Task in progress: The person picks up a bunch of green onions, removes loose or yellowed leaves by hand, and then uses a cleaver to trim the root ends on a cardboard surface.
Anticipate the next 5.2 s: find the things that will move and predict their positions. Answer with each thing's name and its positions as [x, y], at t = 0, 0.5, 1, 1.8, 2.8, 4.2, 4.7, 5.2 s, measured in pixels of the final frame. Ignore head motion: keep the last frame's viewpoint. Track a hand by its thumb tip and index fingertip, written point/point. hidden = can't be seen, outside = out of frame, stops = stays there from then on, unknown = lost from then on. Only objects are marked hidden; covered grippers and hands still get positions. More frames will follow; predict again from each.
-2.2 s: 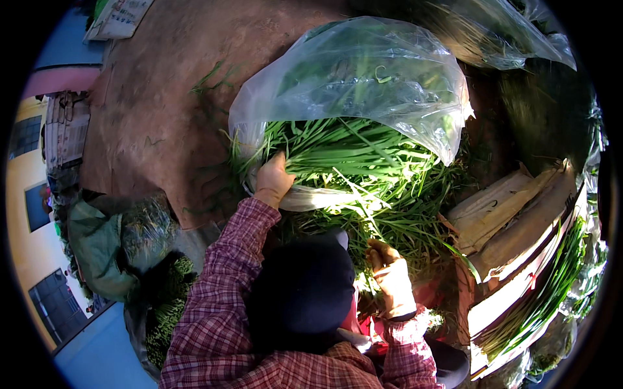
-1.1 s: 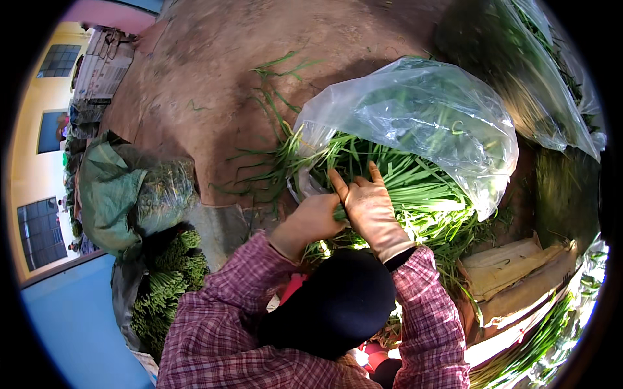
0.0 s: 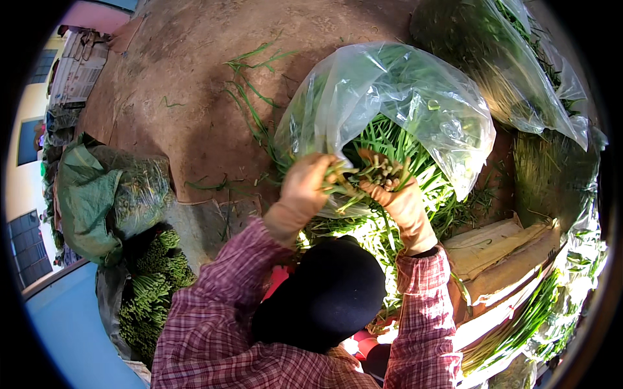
bunch of green onions: [382, 160] [390, 153] [462, 183] [487, 239] [475, 355] [412, 382] outside [411, 383]
left hand: [331, 173]/[332, 159] [371, 173]/[376, 159] [302, 183]/[312, 163] [303, 159]/[306, 148] [488, 359]/[493, 331] [415, 350]/[439, 340] [397, 274]/[408, 269] [431, 319]/[428, 314]
right hand: [362, 188]/[365, 159] [362, 174]/[372, 144] [542, 209]/[533, 187] [540, 275]/[542, 260] [505, 346]/[508, 334] [414, 382]/[430, 371] outside [425, 380]/[440, 366]

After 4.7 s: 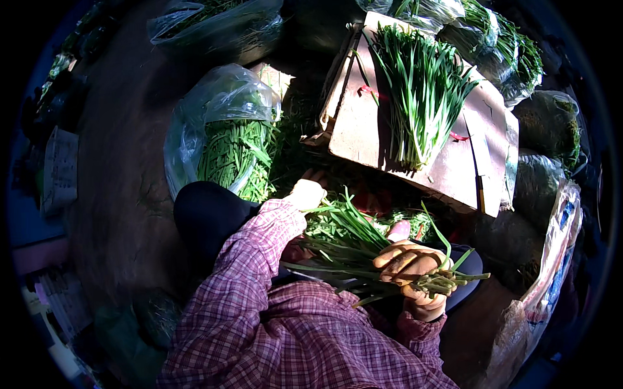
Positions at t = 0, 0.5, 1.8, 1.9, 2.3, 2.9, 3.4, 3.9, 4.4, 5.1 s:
bunch of green onions: [365, 255] [366, 226] [297, 196] [293, 202] [259, 152] [392, 63] [398, 50] [378, 47] [220, 134] [214, 180]
left hand: [318, 193]/[323, 182] [302, 175]/[305, 177] [271, 257]/[318, 264] [268, 240]/[303, 240] [276, 187]/[295, 165] [370, 106]/[391, 95] [396, 116]/[403, 76] [362, 95]/[367, 72] [234, 136]/[230, 96] [173, 163]/[173, 147]
right hand: [411, 295]/[408, 284] [366, 208]/[365, 186] [302, 239]/[288, 207] [294, 287]/[268, 258] [328, 271]/[292, 244] [380, 111]/[391, 73] [386, 97]/[384, 81] [379, 96]/[394, 51] [327, 181]/[351, 135] [310, 217]/[313, 207]

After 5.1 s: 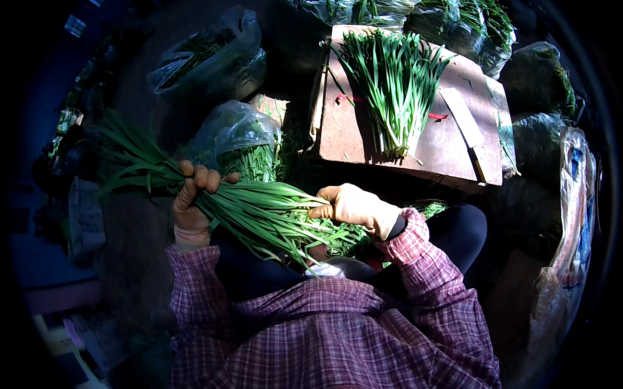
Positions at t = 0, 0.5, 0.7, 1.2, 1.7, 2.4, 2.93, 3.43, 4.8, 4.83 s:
bunch of green onions: [224, 194] [206, 184] [206, 178] [221, 175] [220, 172] [230, 173] [223, 175] [216, 174] [204, 181] [201, 179]
left hand: [189, 183]/[188, 171] [160, 175]/[159, 160] [165, 168]/[165, 155] [182, 155]/[184, 146] [186, 154]/[187, 148] [209, 158]/[205, 150] [202, 160]/[196, 151] [182, 162]/[179, 156] [171, 167]/[168, 160] [168, 167]/[165, 161]
right hand: [312, 217]/[318, 209] [317, 187]/[319, 186] [324, 184]/[314, 180] [305, 197]/[306, 197] [336, 188]/[335, 187] [287, 180]/[298, 173] [291, 181]/[303, 177] [309, 189]/[311, 192] [357, 155]/[347, 156] [362, 157]/[353, 158]

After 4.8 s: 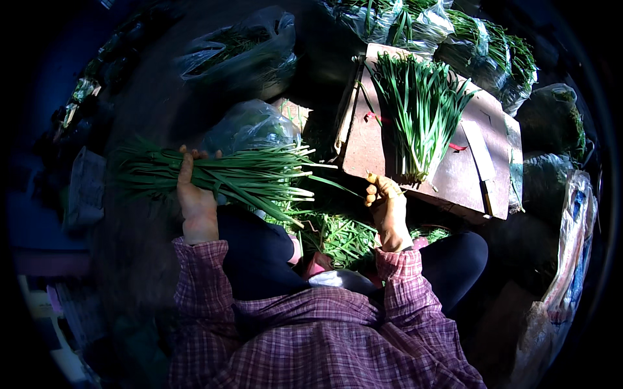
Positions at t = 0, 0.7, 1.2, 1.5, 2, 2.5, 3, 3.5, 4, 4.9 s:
bunch of green onions: [222, 173] [221, 161] [251, 165] [235, 167] [250, 172] [258, 181] [255, 182] [250, 181] [247, 177] [258, 177]
left hand: [190, 156]/[187, 148] [182, 152]/[182, 149] [210, 149]/[214, 148] [193, 154]/[199, 155] [210, 154]/[213, 155] [218, 157]/[220, 153] [211, 157]/[213, 152] [207, 159]/[208, 154] [203, 157]/[204, 152] [215, 150]/[218, 148]
right hand: [381, 176]/[372, 177] [323, 214]/[323, 207] [308, 197]/[305, 176] [379, 195]/[366, 199] [327, 181]/[322, 184] [307, 200]/[308, 187] [344, 195]/[339, 185] [362, 185]/[351, 189] [351, 204]/[348, 188] [360, 179]/[357, 186]

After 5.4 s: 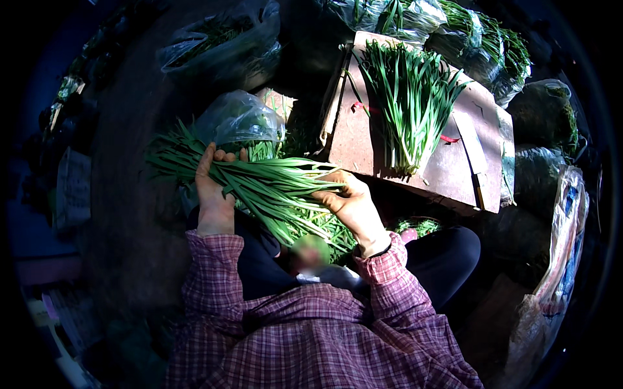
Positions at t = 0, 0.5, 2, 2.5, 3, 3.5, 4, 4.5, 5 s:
bunch of green onions: [248, 183] [254, 183] [241, 144] [254, 140] [255, 139] [242, 145] [226, 163] [231, 159] [240, 156]
red cloth rag: [372, 235] [372, 235] [372, 235] hidden hidden hidden hidden [373, 234] [346, 207]
left hand: [211, 147]/[214, 154] [221, 147]/[222, 155] [203, 131]/[206, 134] [219, 126]/[219, 130] [220, 123]/[224, 125] [203, 129]/[206, 134] [187, 131]/[192, 126] [185, 128]/[188, 120] [215, 132]/[216, 123]
right hand: [317, 192]/[320, 180] [345, 177]/[345, 178] [338, 186]/[334, 177] [281, 168]/[276, 176] [286, 168]/[280, 169] [323, 183]/[316, 185] [292, 174]/[290, 164] [391, 218]/[395, 220] [351, 224]/[350, 212]

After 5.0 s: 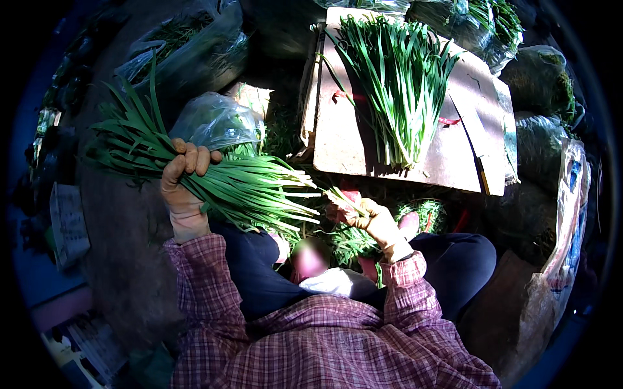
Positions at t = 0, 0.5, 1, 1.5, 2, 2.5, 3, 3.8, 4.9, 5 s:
bunch of green onions: [216, 180] [237, 200] [216, 234] [241, 262] [230, 280] [232, 274] [240, 273] [239, 238] [235, 236] [234, 239]
red cloth rag: [343, 202] [329, 192] [372, 200] [353, 198] [313, 202] [335, 210] [341, 210] [345, 204] [348, 199] [298, 207]
left hand: [183, 159]/[182, 148] [223, 183]/[221, 172] [178, 236]/[167, 228] [235, 294]/[238, 278] [220, 299]/[223, 284] [219, 291]/[223, 277] [219, 284]/[225, 273] [223, 240]/[210, 233] [209, 229]/[199, 225] [213, 227]/[204, 223]
right hand: [350, 222]/[348, 209] [327, 201]/[335, 188] [393, 196]/[371, 183] [355, 214]/[357, 192] [323, 229]/[315, 211] [333, 221]/[329, 201] [341, 217]/[332, 201] [327, 209]/[324, 191] [337, 209]/[338, 192] [306, 237]/[315, 215]

